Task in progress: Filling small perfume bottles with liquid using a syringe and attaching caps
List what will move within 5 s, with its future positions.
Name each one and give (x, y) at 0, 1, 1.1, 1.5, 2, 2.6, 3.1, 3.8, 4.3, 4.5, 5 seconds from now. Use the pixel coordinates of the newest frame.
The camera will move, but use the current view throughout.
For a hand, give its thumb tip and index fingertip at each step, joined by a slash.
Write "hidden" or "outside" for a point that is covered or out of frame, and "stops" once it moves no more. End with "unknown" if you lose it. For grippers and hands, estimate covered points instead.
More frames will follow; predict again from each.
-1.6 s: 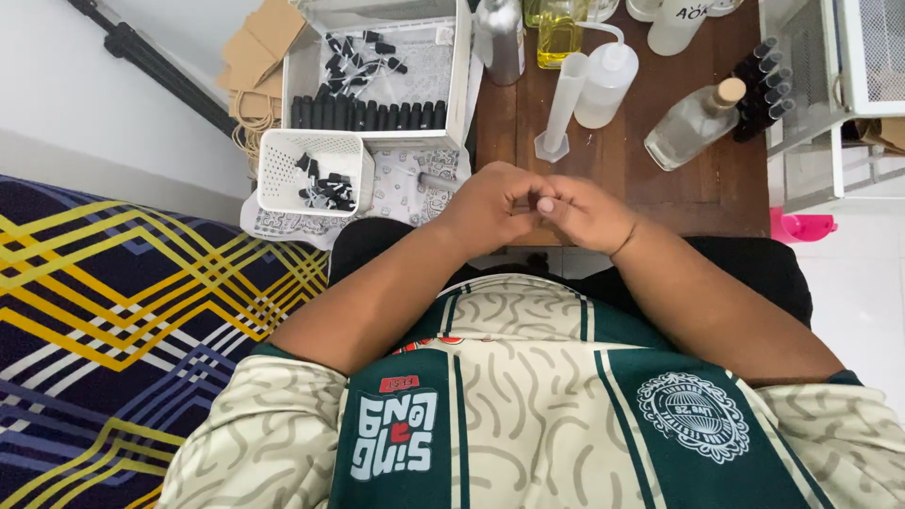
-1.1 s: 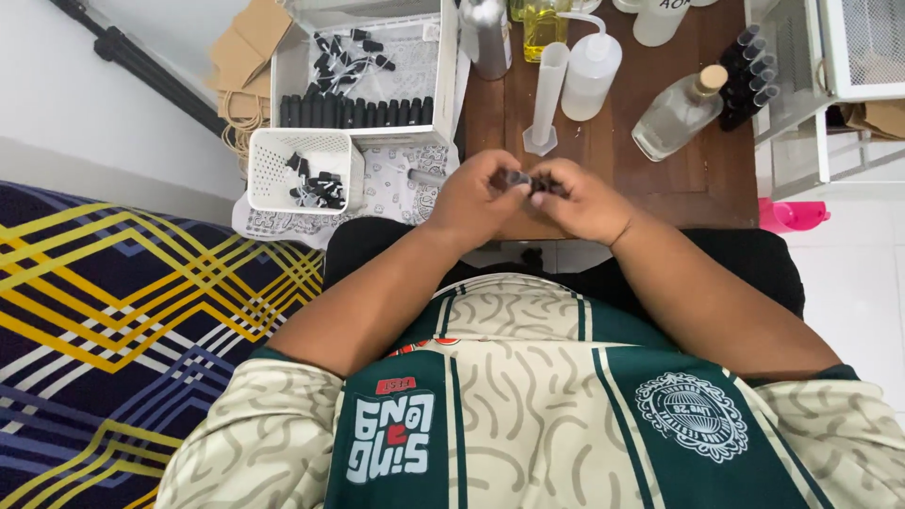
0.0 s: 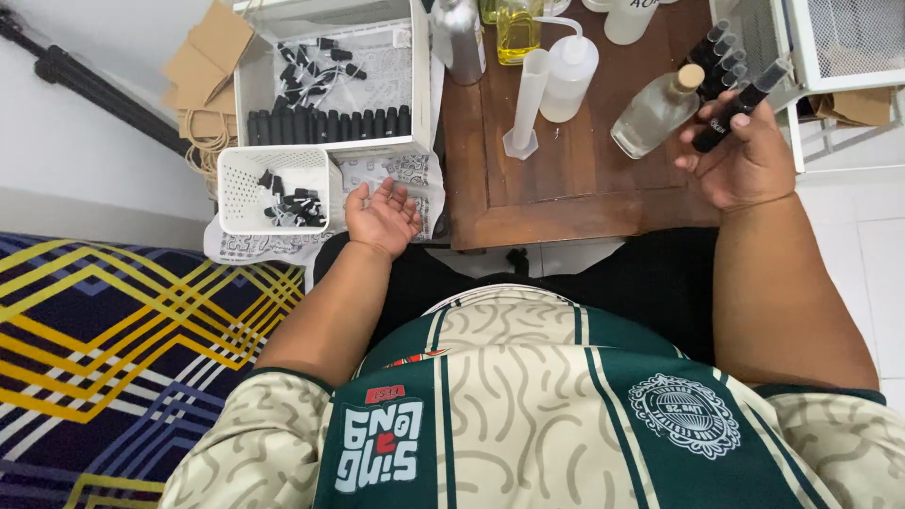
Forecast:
small black spray bottle with clear cap: (738, 107) (726, 127) (727, 125) (731, 120) (728, 110) (737, 109) (736, 109) (739, 107) (739, 112) (741, 118) (724, 129)
right hand: (735, 119)/(725, 99) (713, 134)/(728, 130) (715, 133)/(730, 128) (714, 109)/(737, 120) (717, 105)/(739, 77) (735, 101)/(736, 98) (730, 99)/(736, 89) (739, 100)/(734, 89) (728, 103)/(741, 85) (729, 110)/(750, 82) (688, 143)/(718, 133)

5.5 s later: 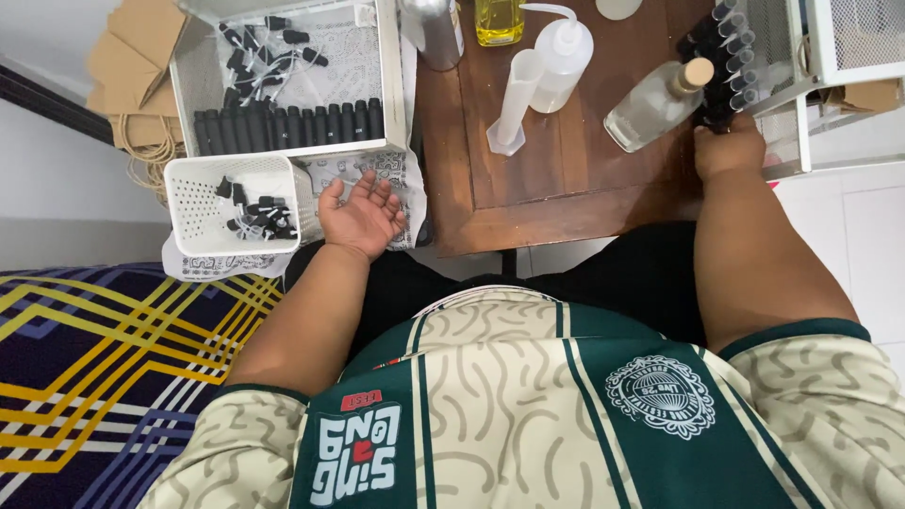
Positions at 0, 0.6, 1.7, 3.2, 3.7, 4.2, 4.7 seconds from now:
clear glass bottle: (651, 109) (651, 109) (651, 109) (643, 112) (544, 191) (424, 194) (415, 201)
tan cork stopper: (697, 72) (697, 72) (697, 72) (693, 69) (590, 139) (473, 151) (457, 181)
left hand: (342, 182)/(371, 177) (343, 181)/(372, 177) (342, 182)/(371, 178) (376, 191)/(382, 204) (377, 192)/(419, 190) (373, 197)/(407, 185) (369, 189)/(407, 187)
right hand: (701, 127)/(718, 119) (690, 123)/(717, 116) (688, 111)/(719, 110) (656, 78)/(699, 78) (556, 149)/(573, 135) (453, 149)/(475, 160) (435, 182)/(482, 189)

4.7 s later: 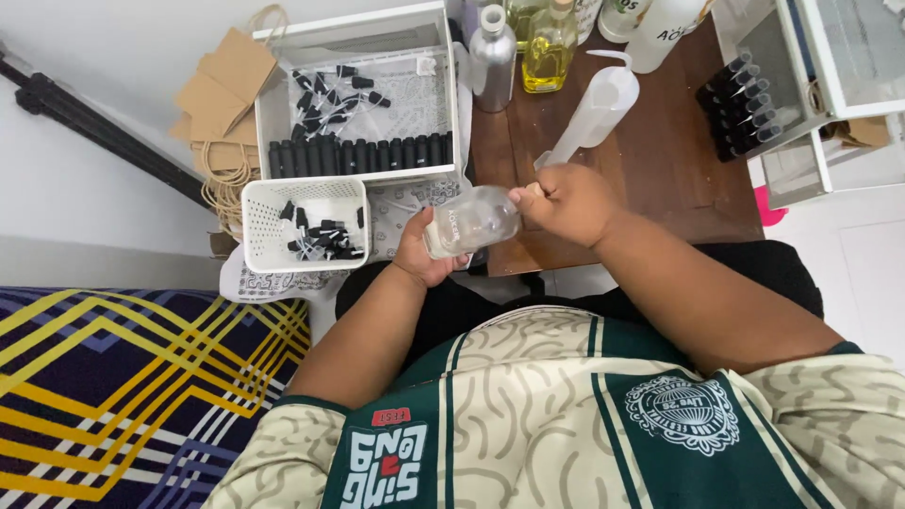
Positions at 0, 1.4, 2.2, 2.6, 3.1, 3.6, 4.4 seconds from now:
right hand: (513, 194)/(551, 201) (522, 186)/(552, 202) (522, 202)/(542, 197) (527, 179)/(555, 204) (527, 206)/(552, 200) (521, 184)/(551, 204) (526, 183)/(534, 184)

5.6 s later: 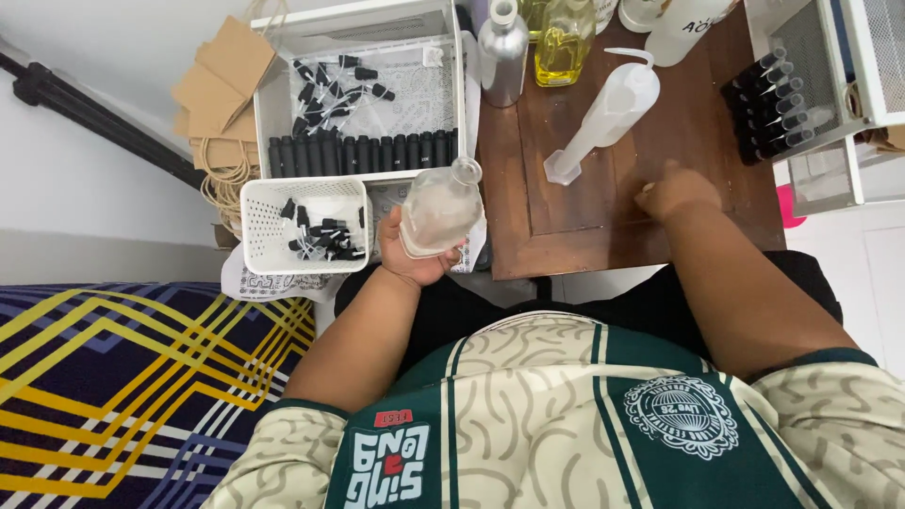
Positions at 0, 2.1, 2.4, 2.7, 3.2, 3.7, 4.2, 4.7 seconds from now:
clear glass bottle: (441, 209) (430, 197) (426, 202) (426, 197) (429, 197) (432, 198) (452, 211) (460, 213)
plastic syringe with tube tip: hidden hidden hidden hidden (473, 221) (538, 188) (660, 98) (619, 107)
left hand: (395, 213)/(441, 195) (386, 207)/(429, 187) (385, 210)/(431, 187) (383, 210)/(425, 191) (387, 210)/(427, 192) (391, 212)/(432, 193) (407, 217)/(443, 199) (417, 217)/(450, 203)

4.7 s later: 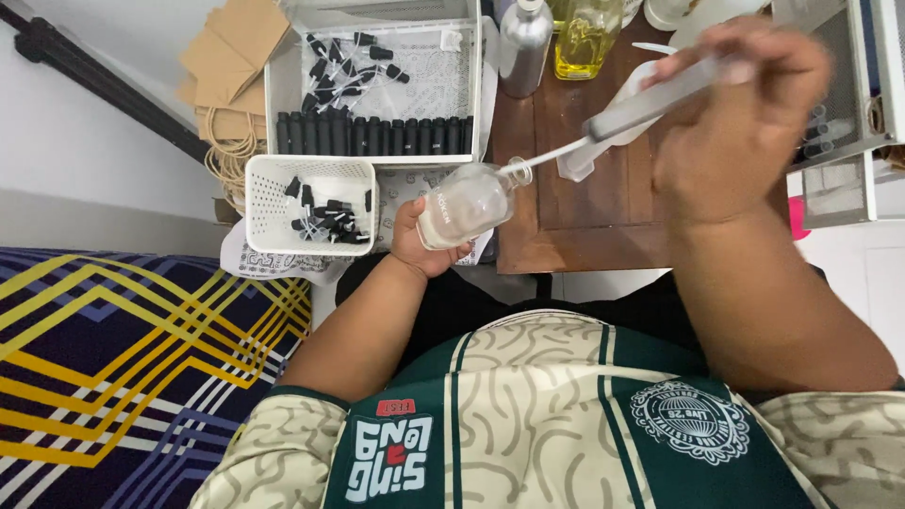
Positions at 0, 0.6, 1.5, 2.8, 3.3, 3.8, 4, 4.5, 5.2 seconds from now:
clear glass bottle: (468, 204) (476, 207) (486, 215) (467, 194) (470, 197) (473, 198) (475, 199) (479, 202) (482, 204)
plastic syringe with tube tip: (651, 102) (556, 136) (564, 126) (518, 128) (526, 133) (533, 128) (537, 129) (549, 129) (566, 128)
left hand: (424, 204)/(459, 192) (431, 204)/(465, 195) (439, 207)/(477, 201) (423, 197)/(460, 184) (426, 197)/(460, 187) (428, 199)/(461, 185) (429, 199)/(463, 189) stops
right hand: (728, 57)/(747, 55) (577, 109)/(591, 70) (597, 82)/(566, 89) (549, 118)/(520, 91) (552, 124)/(548, 99) (554, 114)/(543, 102) (559, 112)/(546, 96) (572, 112)/(554, 105) (611, 105)/(565, 114)

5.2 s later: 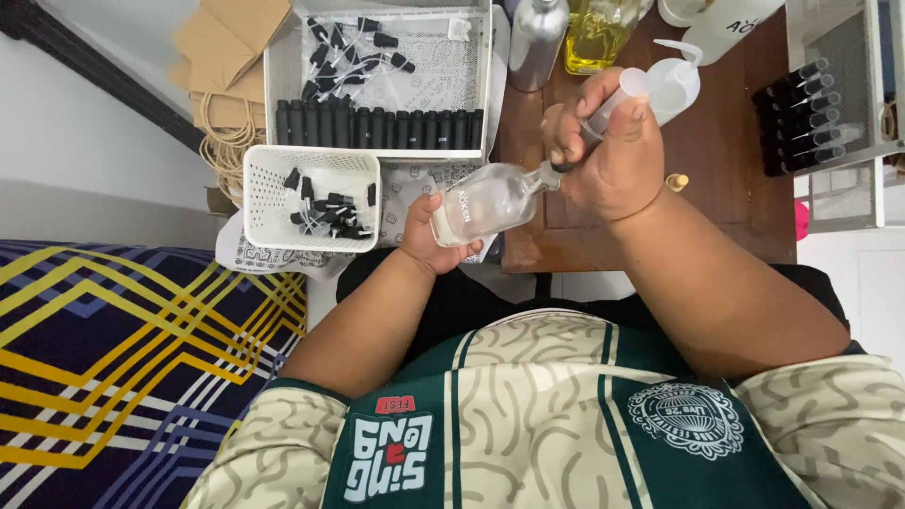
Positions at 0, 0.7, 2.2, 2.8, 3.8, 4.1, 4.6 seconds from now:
plastic syringe with tube tip: (590, 130) (807, 86) (861, 57) (642, 112) (569, 140) (586, 137) (602, 131)
right hand: (642, 108)/(587, 114) outside/(868, 60) outside (700, 97)/(686, 77) (604, 112)/(598, 98) (628, 97)/(614, 95) (655, 99)/(613, 111)

